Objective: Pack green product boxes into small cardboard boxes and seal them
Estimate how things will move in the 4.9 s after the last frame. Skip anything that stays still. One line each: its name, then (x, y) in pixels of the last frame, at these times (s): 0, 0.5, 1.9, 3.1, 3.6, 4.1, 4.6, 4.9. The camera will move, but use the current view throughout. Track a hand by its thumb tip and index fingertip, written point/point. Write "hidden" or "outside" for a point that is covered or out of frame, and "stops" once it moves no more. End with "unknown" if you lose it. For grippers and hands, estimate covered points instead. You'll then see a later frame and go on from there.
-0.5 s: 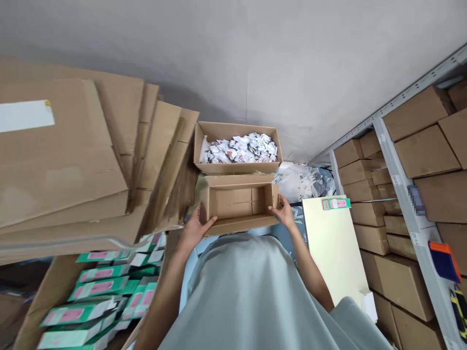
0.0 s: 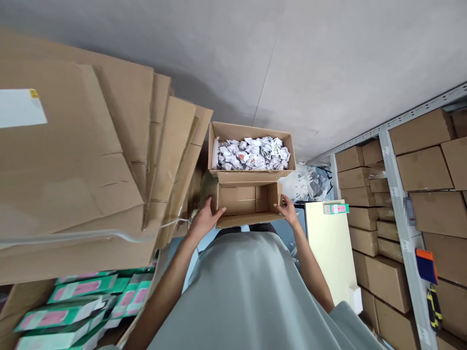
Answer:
clear plastic scrap: hidden hidden (255, 159) (253, 191) stops
pair of crumpled paper balls: hidden hidden hidden (265, 147) (275, 146) (265, 190) (250, 200) (250, 200)
left hand: (223, 207)/(212, 194) (233, 181)/(233, 168) (233, 183)/(233, 173) (234, 181)/(231, 172) (234, 181)/(232, 172) stops
right hand: (273, 203)/(279, 195) (279, 166)/(282, 157) (265, 162)/(267, 161) (266, 151)/(266, 137) (273, 150)/(278, 135) (259, 192)/(261, 183) (260, 190)/(259, 182) (275, 192)/(279, 187)

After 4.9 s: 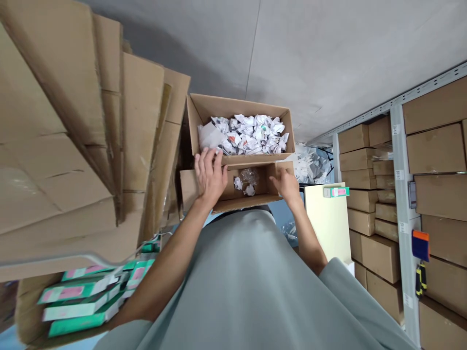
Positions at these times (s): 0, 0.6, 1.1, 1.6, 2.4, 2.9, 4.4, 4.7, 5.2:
small cardboard box: (247, 187) (244, 198) (291, 224) (329, 245) (339, 246) (338, 248) (346, 241) stops
clear plastic scrap: (250, 178) (251, 184) (302, 219) (332, 239) (340, 245) (340, 245) (338, 239) (335, 237) (331, 235)
pair of crumpled paper balls: (244, 187) (246, 195) (294, 222) (328, 241) (341, 248) (333, 240) (338, 226) (351, 222) (363, 227)
left hand: (227, 168)/(221, 151) (214, 210)/(214, 200) (268, 210)/(273, 200) (314, 223)/(316, 216) (329, 225)/(330, 221) (328, 226)/(330, 222) (335, 220)/(333, 215) (337, 201)/(337, 191) (330, 197)/(329, 188)
right hand: (272, 178)/(277, 172) (277, 193)/(276, 190) (313, 245)/(312, 243) (337, 265)/(334, 264) (338, 254)/(337, 248) (329, 248)/(325, 245) (353, 246)/(350, 242) (363, 224)/(360, 219) (363, 214)/(361, 210)

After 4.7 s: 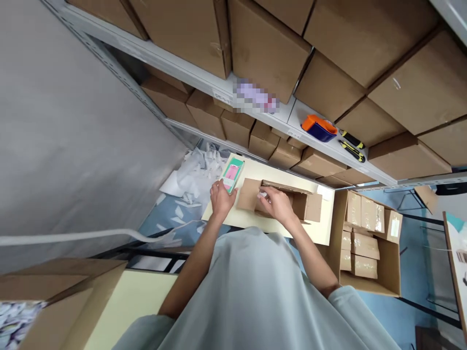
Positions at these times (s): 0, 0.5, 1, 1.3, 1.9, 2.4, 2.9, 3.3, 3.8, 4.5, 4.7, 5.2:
small cardboard box: (282, 202) (282, 202) (282, 202) (282, 202) (282, 202) (282, 202) (281, 200) (281, 202) (216, 252) outside outside outside
green and pink product box: (232, 174) (232, 174) (245, 171) (281, 197) (283, 200) (279, 196) (279, 195) (279, 197) (218, 240) outside outside outside
clear plastic scrap: (281, 202) (278, 203) (275, 204) (275, 204) (275, 204) (275, 204) (275, 204) (275, 208) (230, 240) (129, 348) outside (127, 339)
left hand: (235, 189)/(224, 180) (231, 189)/(221, 183) (233, 191)/(229, 174) (265, 209)/(270, 192) (269, 205)/(277, 192) (266, 202)/(271, 188) (251, 197)/(239, 184) (240, 201)/(233, 191) (141, 303)/(123, 293) outside outside outside
right hand: (259, 197)/(257, 190) (244, 192)/(242, 187) (280, 187)/(282, 177) (307, 198)/(307, 193) (296, 204)/(295, 205) (293, 204)/(293, 200) (316, 210)/(318, 204) (315, 205)/(310, 204) (265, 225)/(263, 221) (89, 349)/(120, 320) outside/(101, 329) (72, 347)/(89, 331)

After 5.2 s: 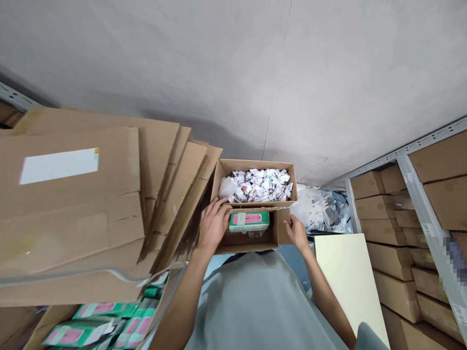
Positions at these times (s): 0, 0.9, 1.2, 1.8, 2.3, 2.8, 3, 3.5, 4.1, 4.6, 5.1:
crumpled white paper wad: hidden hidden hidden hidden hidden hidden hidden (281, 188) (273, 207) (249, 218) (235, 218)
left hand: (229, 212)/(232, 209) (232, 206)/(231, 201) (233, 206)/(232, 201) (232, 207)/(232, 202) (232, 207)/(231, 201) (232, 207)/(232, 201) (232, 207)/(232, 201) (232, 206)/(232, 201) (232, 207)/(233, 201) (232, 207)/(233, 202) (208, 232)/(199, 221)
right hand: (283, 221)/(285, 223) (289, 185)/(286, 186) (293, 188)/(289, 188) (281, 221)/(277, 219) (279, 205)/(276, 203) (279, 194)/(281, 189) (288, 192)/(286, 185) (281, 197)/(282, 189) (269, 214)/(270, 199) (252, 227)/(249, 211) (286, 223)/(290, 221)

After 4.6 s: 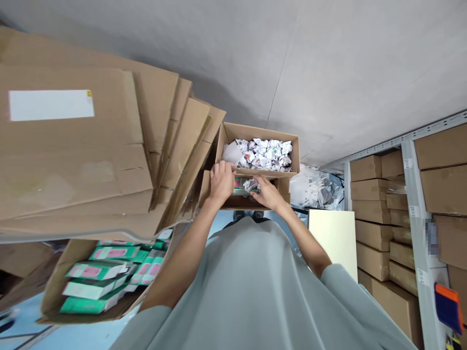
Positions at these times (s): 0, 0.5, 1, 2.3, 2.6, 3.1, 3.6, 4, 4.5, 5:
small cardboard box: (247, 192) (249, 192) (252, 199) (352, 293) (352, 290) (352, 293) (349, 293) (353, 291) (347, 287) (346, 285)
green and pink product box: (240, 186) (249, 187) (252, 193) (349, 286) (351, 285) (351, 286) (351, 286) (351, 286) hidden hidden
clear plastic scrap: hidden (253, 199) (258, 206) (345, 301) (348, 299) (348, 297) hidden hidden hidden hidden
crumpled white paper wad: (265, 188) (266, 189) (270, 197) (352, 305) (354, 304) (355, 305) hidden hidden hidden hidden
crumpled white paper wad: (250, 185) (236, 183) (241, 188) (355, 277) (357, 276) (357, 275) hidden hidden hidden hidden
left hand: (234, 172)/(234, 168) (211, 192)/(201, 181) (216, 195)/(213, 193) (350, 259)/(345, 251) (351, 261)/(347, 250) (344, 274)/(350, 263) (337, 279)/(338, 270) (345, 274)/(355, 253) (345, 271)/(346, 263) (346, 268)/(349, 254)
right hand: (253, 192)/(250, 178) (285, 193)/(289, 192) (290, 201)/(293, 209) (367, 332)/(358, 344) (370, 325)/(366, 326) (380, 317)/(378, 318) (368, 323)/(356, 310) (363, 327)/(358, 317) (353, 315)/(351, 310) (351, 312)/(357, 309)

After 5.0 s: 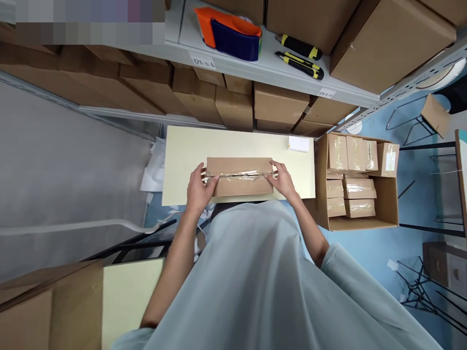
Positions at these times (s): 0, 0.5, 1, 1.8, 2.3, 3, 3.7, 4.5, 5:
small cardboard box: (239, 178) (238, 178) (238, 177) (241, 179) (239, 174) (230, 166) (220, 165) (215, 163) (215, 163)
orange and blue tape dispenser: (229, 34) (229, 34) (229, 34) (229, 34) (229, 34) (229, 34) (229, 34) (221, 30) (214, 123)
left hand: (217, 177)/(204, 164) (210, 182)/(203, 170) (211, 181)/(207, 171) (215, 179)/(214, 175) (213, 173)/(210, 169) (203, 164)/(202, 160) (197, 134)/(202, 130) (175, 50)/(187, 54) (205, 141)/(211, 139)
right hand: (266, 175)/(268, 163) (263, 174)/(265, 159) (261, 174)/(265, 159) (264, 175)/(270, 173) (266, 171)/(266, 169) (258, 162)/(258, 159) (252, 144)/(252, 138) (233, 48)/(232, 25) (215, 138)/(218, 130)

